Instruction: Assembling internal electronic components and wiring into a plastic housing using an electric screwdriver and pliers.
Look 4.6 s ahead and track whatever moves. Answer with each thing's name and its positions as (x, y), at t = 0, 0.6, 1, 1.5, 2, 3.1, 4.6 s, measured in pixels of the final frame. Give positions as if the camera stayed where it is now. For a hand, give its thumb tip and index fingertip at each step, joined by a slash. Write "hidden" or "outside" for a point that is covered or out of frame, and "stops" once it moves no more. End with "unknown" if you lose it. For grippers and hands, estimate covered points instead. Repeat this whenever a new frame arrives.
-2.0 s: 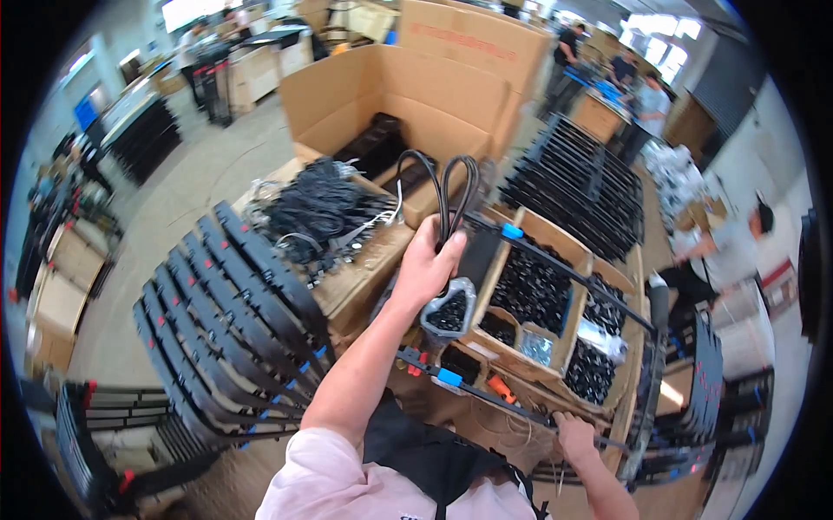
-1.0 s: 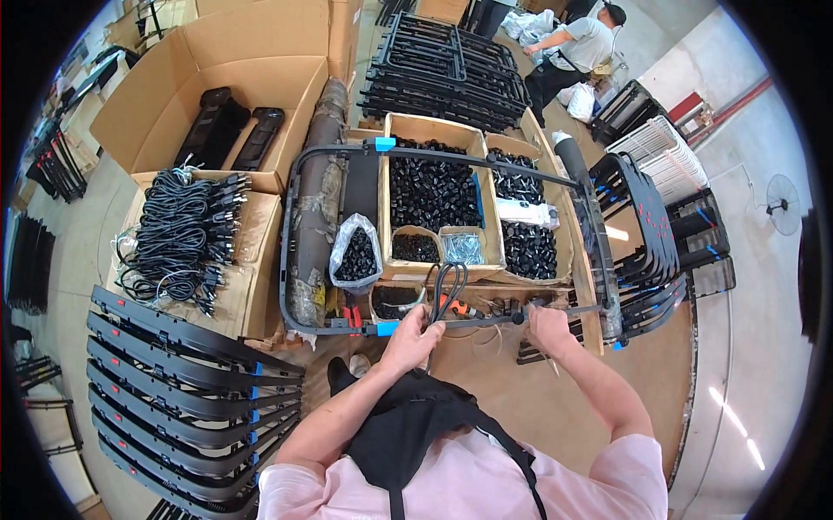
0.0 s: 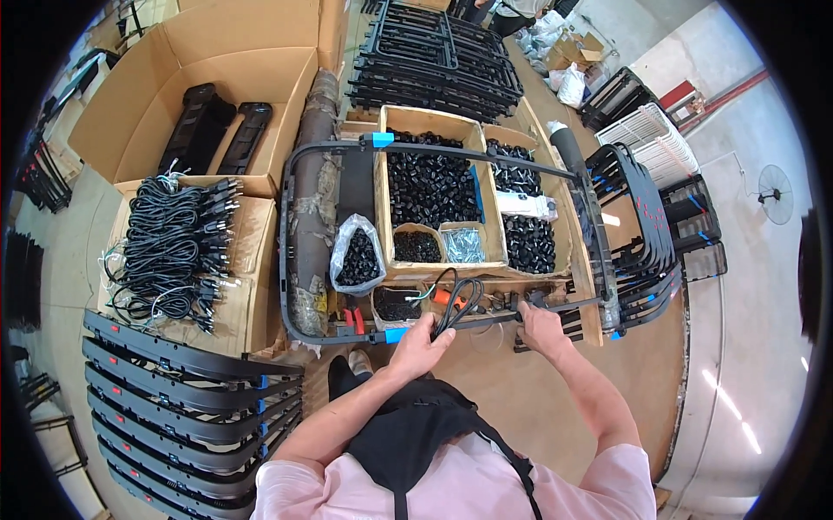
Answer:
black power cord: (454, 307) (471, 324) (463, 319) (479, 359) (504, 351) (439, 396) (358, 380)
left hand: (451, 331)/(434, 332) (458, 344)/(446, 347) (448, 332)/(451, 353) (448, 379)/(441, 373) (486, 333)/(474, 299) (413, 379)/(423, 376) (338, 350)/(343, 358)
right hand: (524, 325)/(527, 312) (487, 271)/(469, 289) (516, 238)/(509, 242) (531, 270)/(518, 256) (515, 369)/(499, 357) (449, 405)/(432, 402) (372, 392)/(364, 387)

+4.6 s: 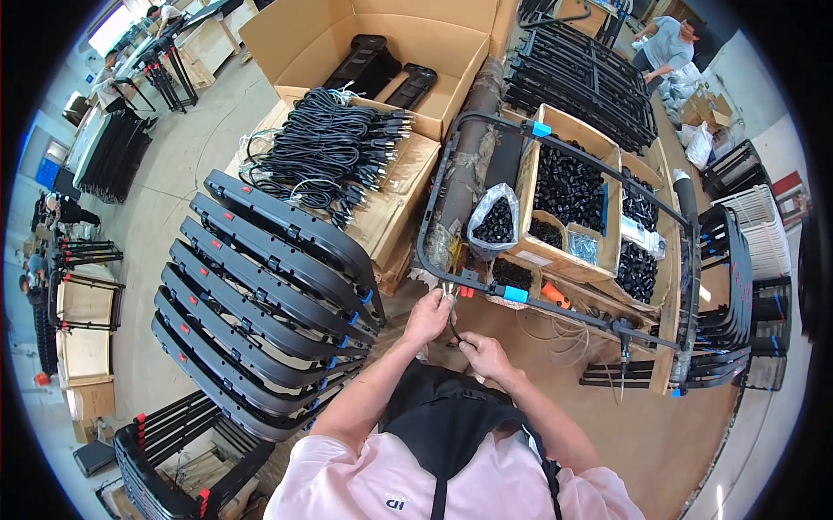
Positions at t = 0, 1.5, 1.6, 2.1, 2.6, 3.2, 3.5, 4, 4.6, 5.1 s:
black power cord: (454, 331) (444, 334) (442, 336) (440, 330) (443, 320) (437, 325) (429, 317) (432, 313) (457, 259) (455, 262)
left hand: (450, 297)/(449, 307) (448, 296)/(449, 302) (445, 296)/(447, 299) (444, 293)/(448, 301) (432, 298)/(430, 299) (435, 344)/(437, 350) (426, 333)/(433, 339) (424, 347)/(430, 347) (439, 303)/(439, 304) (442, 297)/(450, 303)
right hand: (463, 347)/(456, 341) (450, 346)/(445, 341) (450, 346)/(444, 342) (448, 345)/(440, 341) (448, 336)/(439, 333) (463, 288)/(465, 289) (455, 266)/(464, 277) (447, 263)/(451, 274) (491, 193)/(482, 201) (453, 228)/(457, 237)

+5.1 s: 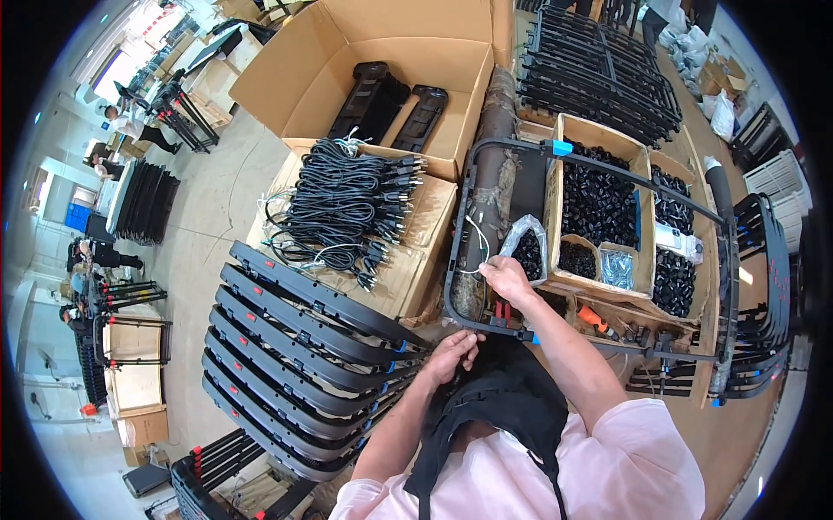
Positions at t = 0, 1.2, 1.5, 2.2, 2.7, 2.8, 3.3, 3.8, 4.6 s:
black power cord: (484, 302) (483, 293) (484, 292) (485, 296) (486, 293) (487, 293) (476, 334) (474, 341) (469, 338)
small black cord clip: hidden hidden hidden (539, 254) (534, 283) (527, 316) (486, 331) (479, 331) (467, 335)
right hand: (479, 268)/(485, 274) (523, 257)/(528, 252) (522, 251)/(528, 248) (541, 258)/(541, 249) (540, 287)/(536, 282) (533, 319)/(527, 314) (492, 331)/(487, 331) (485, 331)/(476, 331) (480, 341)/(478, 334)

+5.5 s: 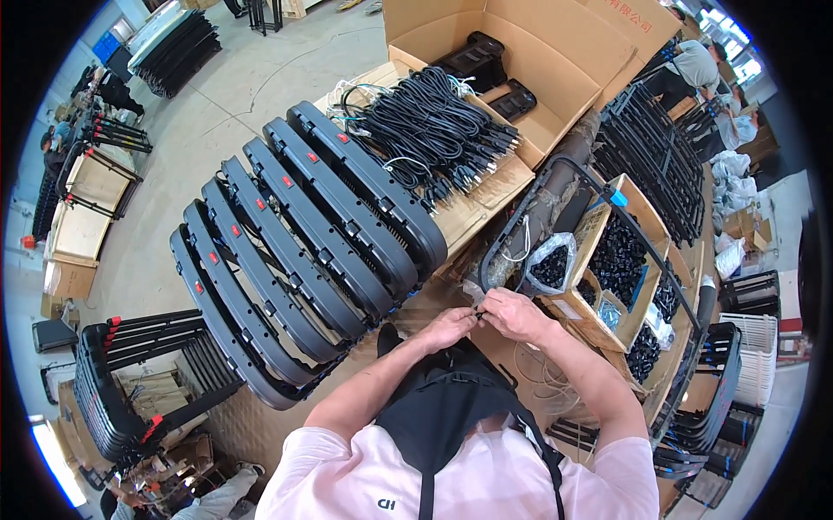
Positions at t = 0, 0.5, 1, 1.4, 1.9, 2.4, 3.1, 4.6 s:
black power cord: (476, 317) (477, 317) (489, 317) (484, 317) (480, 315) (477, 311) (513, 277) (534, 254)
red-handled pliers: hidden hidden (501, 320) (484, 355) (479, 353) (485, 350) (499, 356) (483, 339)
left hand: (476, 320)/(482, 324) (471, 320)/(474, 326) (477, 326)/(477, 335) (475, 325)/(478, 333) (470, 320)/(470, 327) (464, 317)/(462, 327) (487, 288)/(479, 285) (512, 280)/(499, 276)
right hand: (486, 320)/(485, 312) (482, 330)/(481, 316) (498, 303)/(504, 310) (471, 364)/(474, 360) (467, 369)/(483, 345) (466, 366)/(484, 340) (468, 369)/(497, 330) (455, 346)/(471, 321)

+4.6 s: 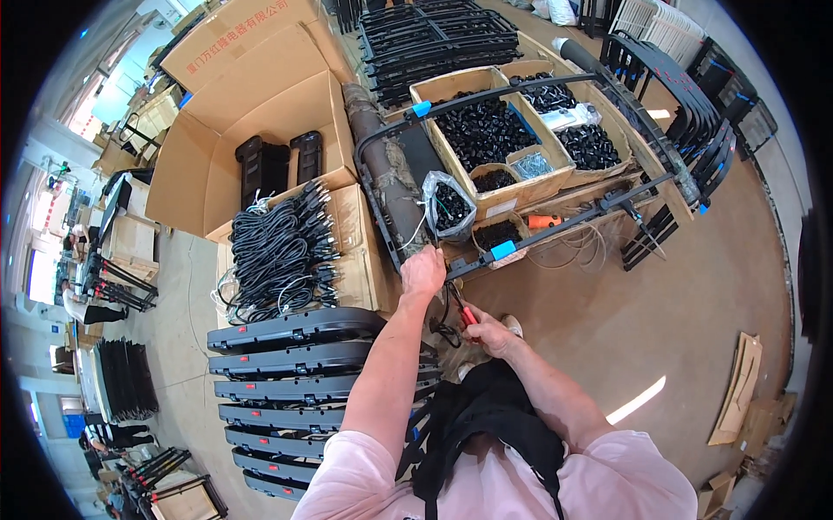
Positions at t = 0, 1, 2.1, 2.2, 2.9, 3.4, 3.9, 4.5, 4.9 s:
red-handled pliers: (465, 311) (463, 275) (469, 270) stops
black vented plastic cover: (307, 157) (307, 157) (306, 179) (310, 176) (287, 137) (407, 187) (400, 196) (394, 196) (392, 194)
left hand: (439, 251)/(431, 258) (426, 242)/(409, 235) (318, 184)/(314, 187) (322, 181)/(317, 184) (260, 138)/(265, 151) (373, 224)/(377, 226) (412, 267)/(391, 267) (406, 266)/(388, 264) (466, 276)/(462, 272)
right hand: (466, 333)/(457, 304) (458, 297)/(461, 297) (587, 322)/(585, 328) (583, 310)/(581, 318) (477, 143)/(469, 145) (440, 198)/(437, 200) (425, 209)/(426, 208) (420, 210)/(424, 208) (472, 181)/(471, 183)

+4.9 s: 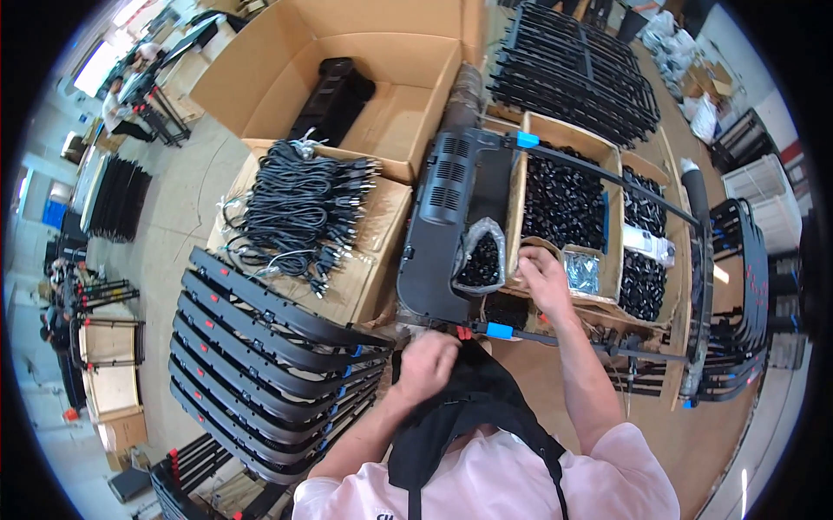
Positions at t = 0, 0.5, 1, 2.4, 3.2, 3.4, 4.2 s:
orange electric screwdriver: (553, 320) (553, 320) (553, 322) (612, 404) (575, 361) (563, 359) (488, 227)
handful of small black screws: hidden hidden hidden (502, 313) (470, 356) (466, 339) (459, 262)
left hand: (450, 347)/(449, 340) (510, 322)/(514, 308) (501, 326)/(503, 317) (508, 298)/(515, 303) (471, 334)/(479, 343) (459, 310)/(471, 320) (445, 233)/(459, 234)
right hand: (518, 262)/(516, 259) (531, 390)/(527, 395) (542, 313)/(535, 314) (586, 394)/(609, 375) (541, 356)/(552, 323) (527, 355)/(537, 319) (484, 250)/(489, 210)

